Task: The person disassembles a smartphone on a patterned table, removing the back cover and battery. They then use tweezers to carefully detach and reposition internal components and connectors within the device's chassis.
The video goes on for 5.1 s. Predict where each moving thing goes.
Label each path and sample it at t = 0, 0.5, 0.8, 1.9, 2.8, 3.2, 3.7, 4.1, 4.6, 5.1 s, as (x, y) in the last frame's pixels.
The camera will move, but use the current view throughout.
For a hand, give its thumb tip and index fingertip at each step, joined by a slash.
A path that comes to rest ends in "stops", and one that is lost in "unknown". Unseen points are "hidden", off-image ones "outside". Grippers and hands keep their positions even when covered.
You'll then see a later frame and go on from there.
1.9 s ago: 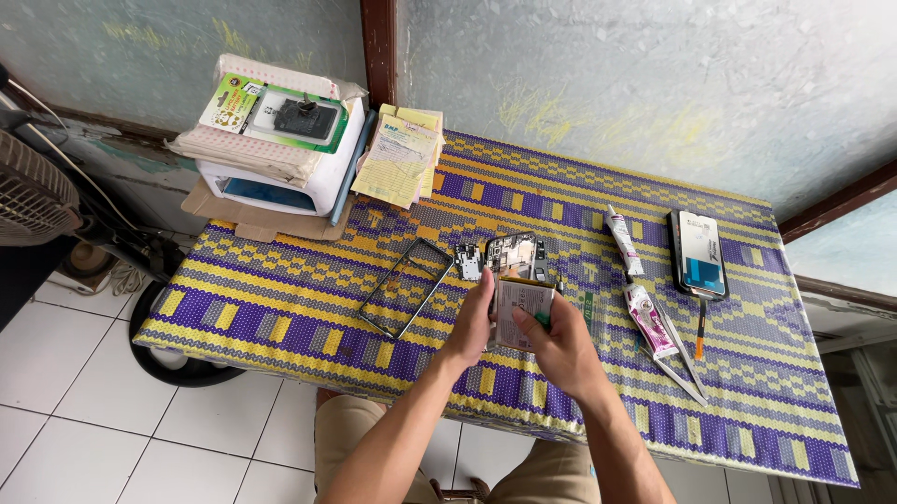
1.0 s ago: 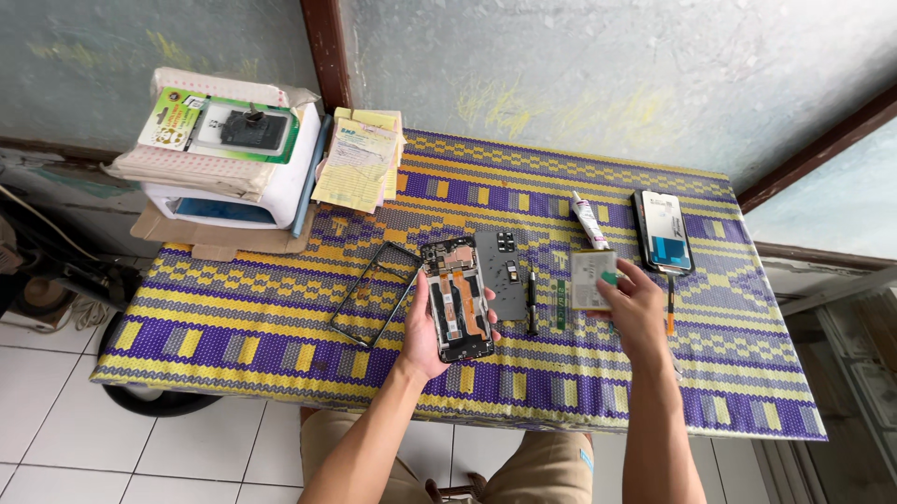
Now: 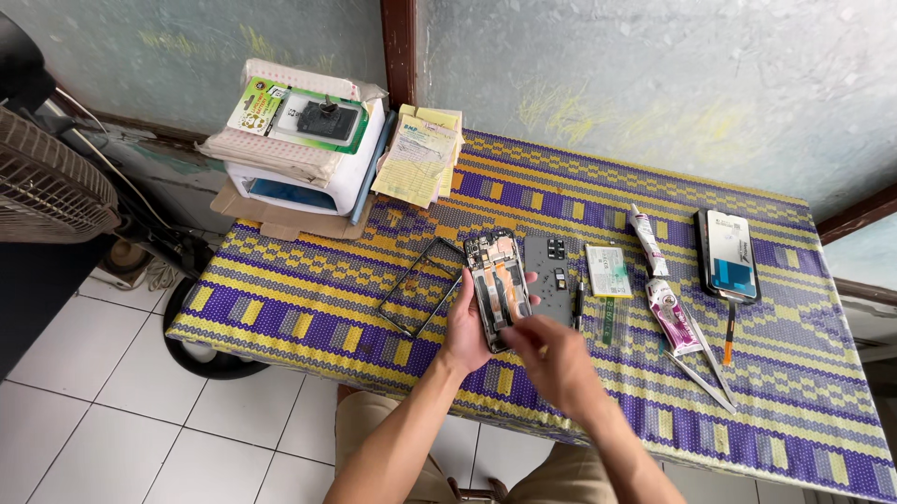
opened smartphone chassis: (500, 288) (501, 280) (507, 278) (513, 275) (513, 275) (528, 271) (532, 276) stops
left hand: (465, 278)/(518, 269) (467, 279)/(528, 272) (474, 277)/(536, 275) (481, 274)/(538, 275) (484, 275)/(533, 261) (500, 280)/(554, 300) (504, 274)/(557, 320) (499, 283)/(561, 322) (505, 287)/(572, 319) (520, 293)/(572, 293)
right hand: (507, 347)/(510, 353) (502, 338)/(507, 346) (505, 343)/(512, 351) (508, 336)/(501, 336) (526, 326)/(526, 315) (512, 309)/(514, 315) (518, 314)/(516, 324) (521, 316)/(518, 325) (523, 313)/(518, 315) (528, 312)/(519, 320)

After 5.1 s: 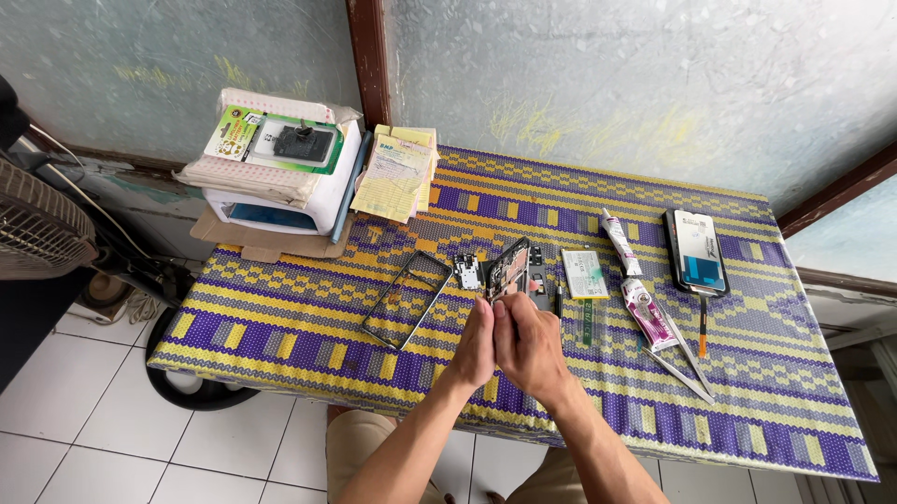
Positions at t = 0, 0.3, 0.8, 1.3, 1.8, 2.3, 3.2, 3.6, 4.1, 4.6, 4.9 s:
opened smartphone chassis: (509, 281) (507, 283) (504, 280) (499, 280) (494, 281) (492, 279) (487, 280) (492, 284) (488, 279) (485, 278) (481, 280)
left hand: (493, 297)/(544, 295) (487, 306)/(524, 333) (486, 301)/(522, 329) (485, 286)/(520, 338) (486, 294)/(528, 316) (485, 293)/(527, 306) (388, 330)/(426, 333) (384, 343)/(423, 343) (374, 355)/(416, 351) (373, 355)/(415, 348) (451, 299)/(493, 292)

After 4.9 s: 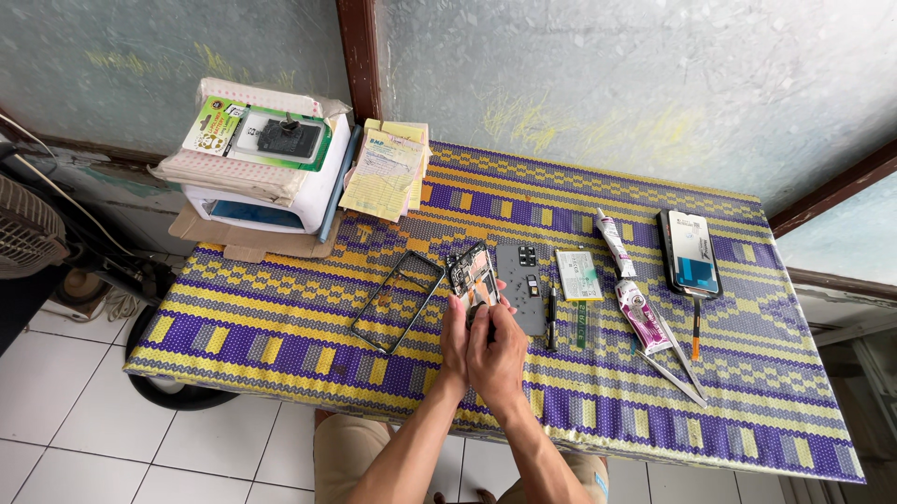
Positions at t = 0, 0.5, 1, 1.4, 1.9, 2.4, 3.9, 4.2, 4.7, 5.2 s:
left hand: (445, 305)/(488, 297) (443, 305)/(486, 294) (449, 308)/(497, 300) (455, 301)/(505, 297) (457, 307)/(500, 288) (441, 312)/(493, 294) (455, 311)/(485, 290) (456, 312)/(489, 293) (489, 305)/(513, 311) (485, 305)/(504, 294)
right hand: (486, 319)/(482, 339) (488, 319)/(482, 339) (490, 320)/(482, 340) (498, 324)/(490, 322) (478, 324)/(502, 315) (474, 323)/(481, 349) (489, 320)/(490, 343) (489, 320)/(491, 344) (491, 324)/(488, 337) (487, 331)/(491, 345)

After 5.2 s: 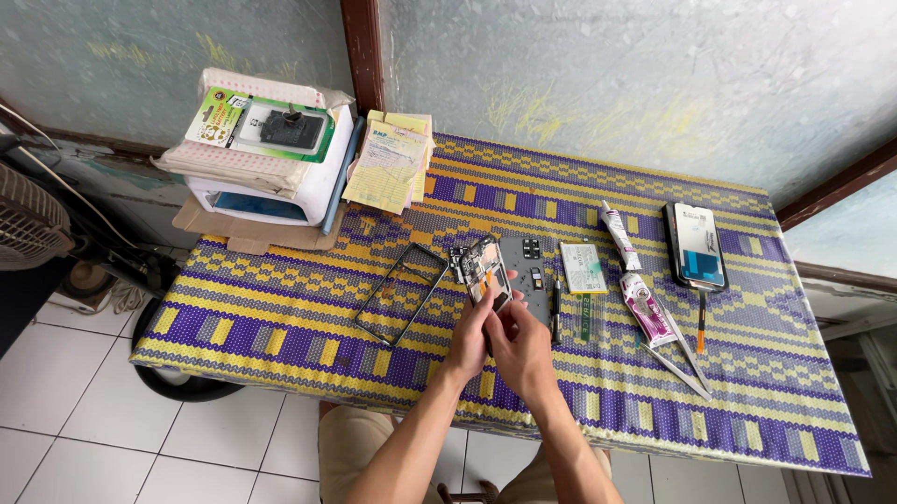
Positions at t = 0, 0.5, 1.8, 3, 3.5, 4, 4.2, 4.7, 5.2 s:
opened smartphone chassis: (486, 281) (474, 282) (468, 283) (477, 279) stops
left hand: (490, 296)/(509, 285) (470, 295)/(461, 268) (475, 292)/(481, 273) (477, 298)/(481, 266) (476, 299)/(490, 290) (475, 300)/(489, 295) (474, 299)/(489, 296) (476, 296)/(494, 281) (472, 305)/(489, 276)

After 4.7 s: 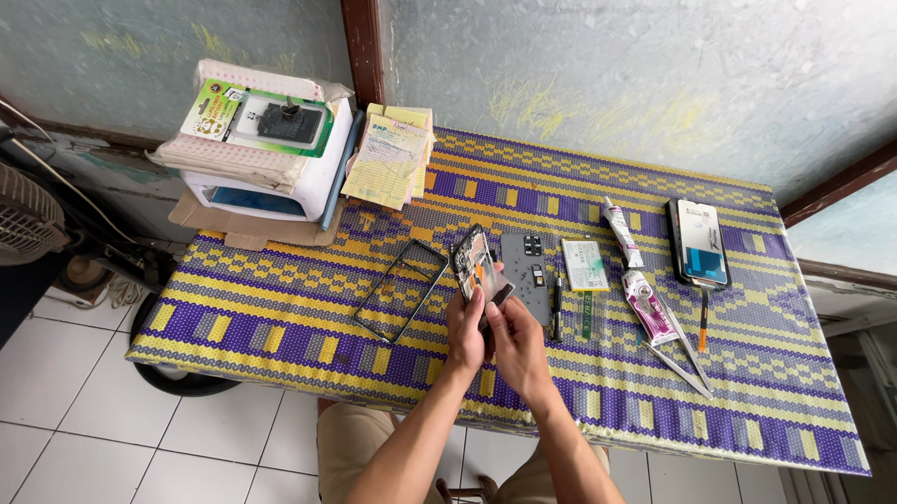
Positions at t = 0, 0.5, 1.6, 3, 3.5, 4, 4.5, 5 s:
left hand: (479, 295)/(496, 279) (475, 304)/(492, 274) (489, 298)/(498, 294) (508, 282)/(496, 283) (465, 290)/(512, 283) (467, 299)/(497, 279) (477, 295)/(497, 286) (489, 289)/(498, 294)

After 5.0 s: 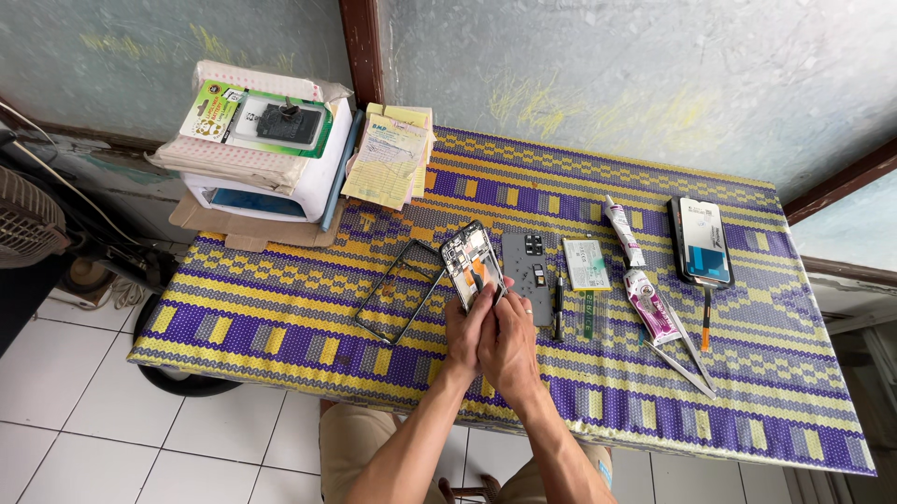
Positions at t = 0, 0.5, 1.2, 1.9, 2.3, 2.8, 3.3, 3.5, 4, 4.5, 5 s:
opened smartphone chassis: (474, 273) (470, 272) (478, 271) (492, 276) (494, 278) (499, 280) (500, 281) (500, 281) (493, 277) (481, 273) (493, 276)
left hand: (490, 289)/(499, 294) (501, 278)/(502, 303) (506, 283)/(504, 304) (519, 286)/(513, 303) (520, 290)/(516, 301) (521, 296)/(519, 303) (520, 296)/(519, 303) (521, 297)/(518, 303) (515, 284)/(518, 301) (466, 293)/(506, 283) (479, 294)/(521, 295)
right hand: (487, 316)/(489, 334) (490, 315)/(493, 334) (488, 315)/(495, 333) (499, 315)/(505, 334) (502, 316)/(506, 333) (506, 318)/(513, 340) (507, 322)/(520, 344) (507, 322)/(521, 342) (505, 326)/(508, 333) (491, 324)/(500, 334) (499, 320)/(508, 341)

